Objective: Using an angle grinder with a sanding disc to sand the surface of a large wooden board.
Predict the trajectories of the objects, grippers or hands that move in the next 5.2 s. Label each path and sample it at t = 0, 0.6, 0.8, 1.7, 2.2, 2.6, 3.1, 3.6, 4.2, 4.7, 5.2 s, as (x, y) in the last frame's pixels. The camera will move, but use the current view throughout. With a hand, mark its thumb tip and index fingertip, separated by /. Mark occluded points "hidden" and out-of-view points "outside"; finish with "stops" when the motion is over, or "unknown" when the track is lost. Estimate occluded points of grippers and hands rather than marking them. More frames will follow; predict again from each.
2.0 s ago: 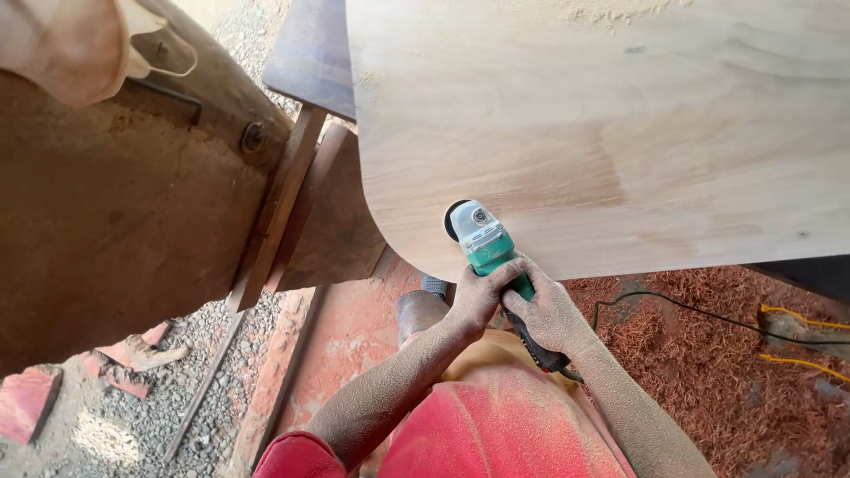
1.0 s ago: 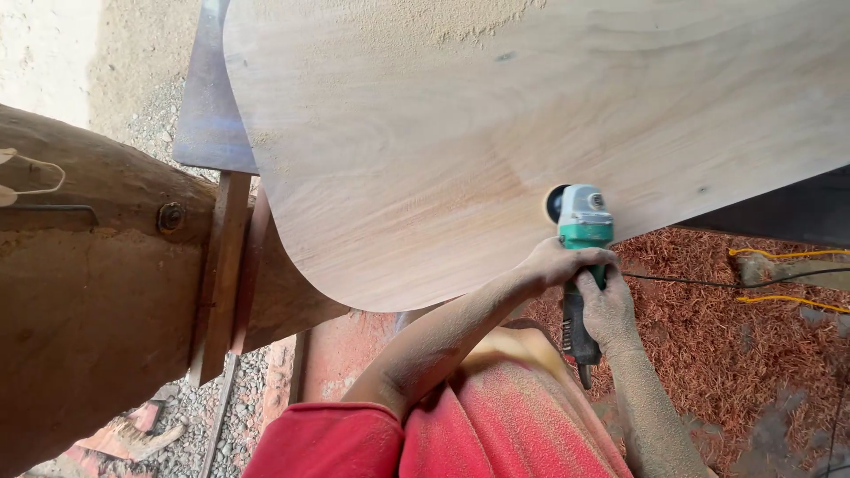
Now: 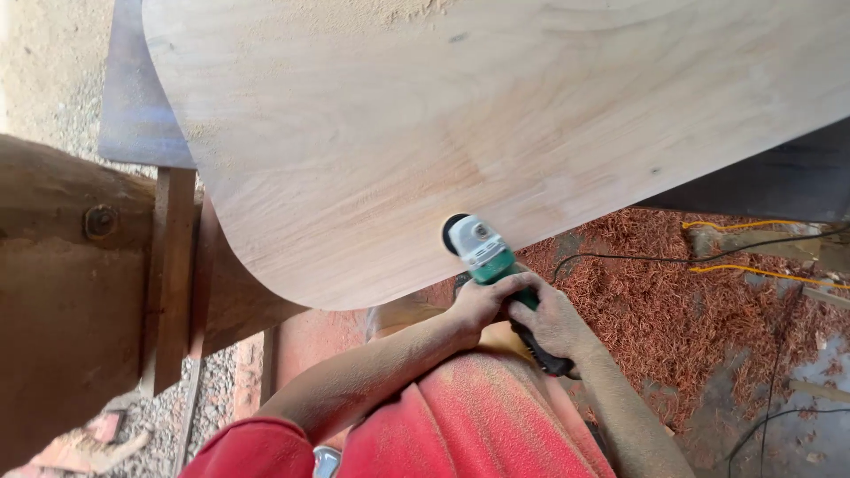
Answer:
green angle grinder with sanding disc: (497, 272) (544, 267) (523, 279) (375, 332) (392, 347) (478, 320) (555, 276) (454, 303) (348, 327) (467, 272) (563, 226)
left hand: (520, 276)/(523, 276) (565, 286)/(556, 280) (540, 296)/(534, 291) (389, 339)/(399, 336) (408, 352)/(417, 346) (496, 334)/(497, 330) (573, 291)/(561, 297) (469, 320)/(470, 322) (364, 326)/(379, 320) (483, 280)/(488, 278) (585, 232)/(571, 240)
right hand: (510, 306)/(511, 285) (546, 296)/(550, 286) (525, 309)/(529, 298) (385, 363)/(384, 315) (400, 382)/(394, 331) (484, 352)/(490, 322) (554, 303)/(557, 290) (462, 334)/(468, 319) (358, 357)/(354, 307) (477, 300)/(481, 282) (563, 248)/(566, 239)

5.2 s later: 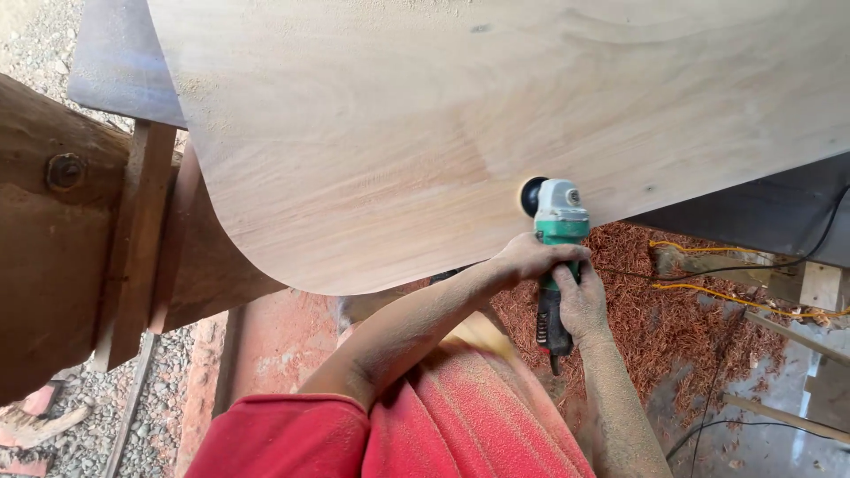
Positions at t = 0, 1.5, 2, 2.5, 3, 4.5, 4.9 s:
green angle grinder with sanding disc: (559, 244) (381, 255) (289, 274) (300, 272) (367, 253) (543, 252) (480, 258)
left hand: (582, 254)/(564, 259) (391, 261)/(401, 261) (294, 276)/(315, 271) (309, 269)/(326, 263) (380, 253)/(391, 255) (563, 265)/(548, 264) (502, 258)/(501, 261)
right hand: (557, 265)/(560, 256) (386, 284)/(393, 265) (301, 303)/(301, 274) (309, 301)/(310, 261) (374, 282)/(380, 248) (535, 273)/(541, 262) (482, 285)/(491, 265)

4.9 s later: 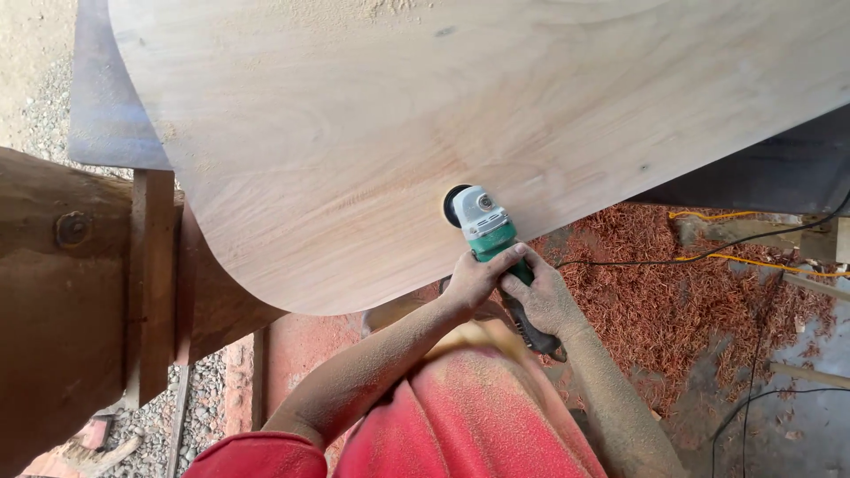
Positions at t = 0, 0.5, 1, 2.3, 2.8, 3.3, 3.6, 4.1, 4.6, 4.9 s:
green angle grinder with sanding disc: (497, 251) (593, 238) (540, 246) (511, 209) (415, 243) (342, 277) (303, 291) (311, 289) (355, 265) (391, 244)
left hand: (519, 248)/(519, 250) (615, 237)/(595, 248) (564, 241)/(562, 251) (527, 209)/(521, 218) (423, 246)/(432, 248) (342, 282)/(363, 283) (305, 294)/(330, 294) (317, 288)/(339, 284) (360, 264)/(380, 264) (396, 242)/(410, 244)
right hand: (503, 278)/(510, 255) (586, 259)/(592, 249) (547, 274)/(555, 237) (508, 232)/(513, 221) (412, 267)/(424, 249) (348, 308)/(358, 276) (312, 320)/(314, 282) (320, 319)/(318, 278) (364, 295)/(366, 253) (402, 272)/(407, 233)

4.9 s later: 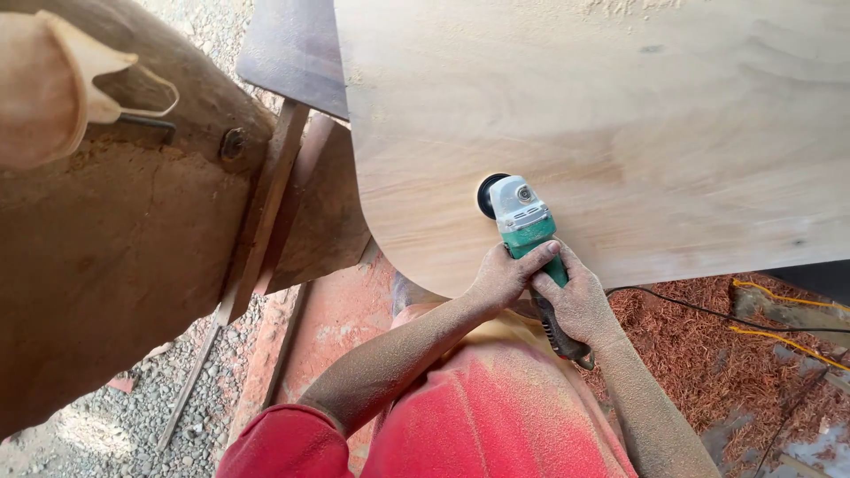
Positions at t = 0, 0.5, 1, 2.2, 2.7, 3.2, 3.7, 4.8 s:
green angle grinder with sanding disc: (533, 244) (633, 233) (578, 260) (549, 272) (617, 260) (690, 251) (646, 245) (456, 260)
left hand: (550, 246)/(549, 251) (656, 236)/(637, 247) (602, 270)/(584, 279) (568, 276)/(565, 278) (640, 264)/(634, 269) (718, 257)/(694, 265) (675, 255)/(651, 258) (475, 257)/(476, 261)
right hand: (535, 276)/(548, 238) (623, 255)/(630, 242) (569, 286)/(577, 272) (555, 307)/(567, 260) (617, 292)/(632, 257) (679, 273)/(685, 261) (637, 267)/(644, 253) (468, 290)/(476, 252)

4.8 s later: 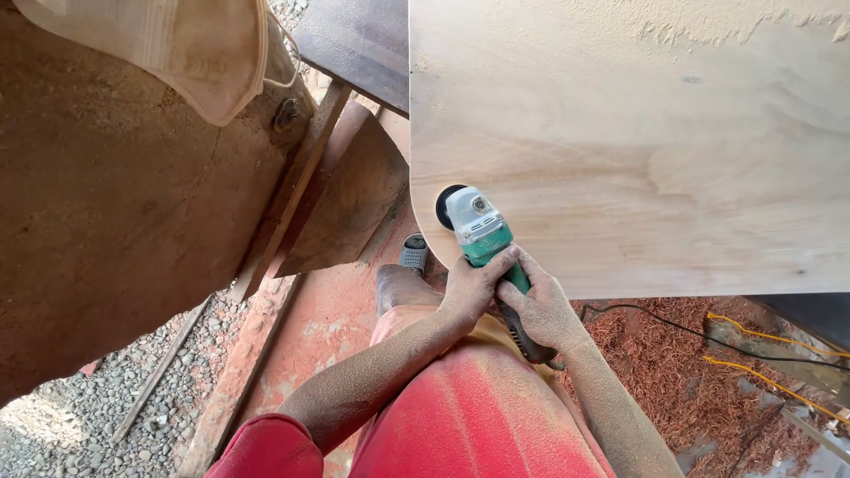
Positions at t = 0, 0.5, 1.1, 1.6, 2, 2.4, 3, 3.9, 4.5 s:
green angle grinder with sanding disc: (491, 254) (594, 254) (670, 263) (595, 281) (517, 281) (464, 275) (455, 229) (585, 233) (667, 233)
left hand: (515, 251)/(509, 257) (619, 256)/(608, 261) (697, 267)/(673, 273) (623, 293)/(604, 296) (538, 287)/(534, 291) (481, 278)/(483, 276) (470, 229)/(471, 234) (609, 232)/(601, 242) (697, 242)/(669, 251)
right hand: (503, 284)/(510, 248) (593, 280)/(595, 261) (664, 280)/(660, 273) (589, 305)/(591, 293) (518, 312)/(528, 284) (473, 309)/(475, 262) (463, 260)/(471, 218) (582, 260)/(589, 243) (657, 251)/(659, 241)

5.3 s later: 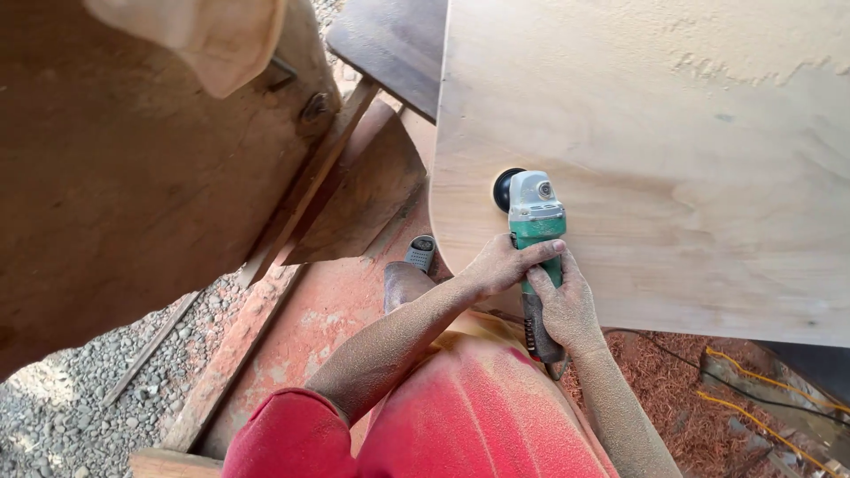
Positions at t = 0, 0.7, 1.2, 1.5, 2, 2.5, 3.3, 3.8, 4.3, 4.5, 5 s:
green angle grinder with sanding disc: (538, 240) (504, 229) (466, 222) (504, 228) (566, 238) (651, 261) (685, 253) (593, 233) (525, 223) (497, 218) (480, 210)
left hand: (558, 248)/(551, 255) (517, 228)/(517, 233) (480, 220)/(481, 222) (516, 227)/(517, 236) (583, 241)/(574, 253) (673, 264)/(652, 273) (711, 263)/(670, 272) (616, 238)/(597, 247) (543, 227)/(537, 235) (512, 219)/(510, 228) (492, 208)/(495, 215)
right hand: (532, 268)/(539, 253) (500, 255)/(506, 237) (469, 251)/(479, 218) (502, 256)/(517, 223) (564, 265)/(579, 239) (643, 282)/(654, 265) (674, 268)/(675, 259) (584, 252)/(590, 240) (517, 248)/(525, 232) (491, 242)/(502, 221) (479, 239)/(494, 206)

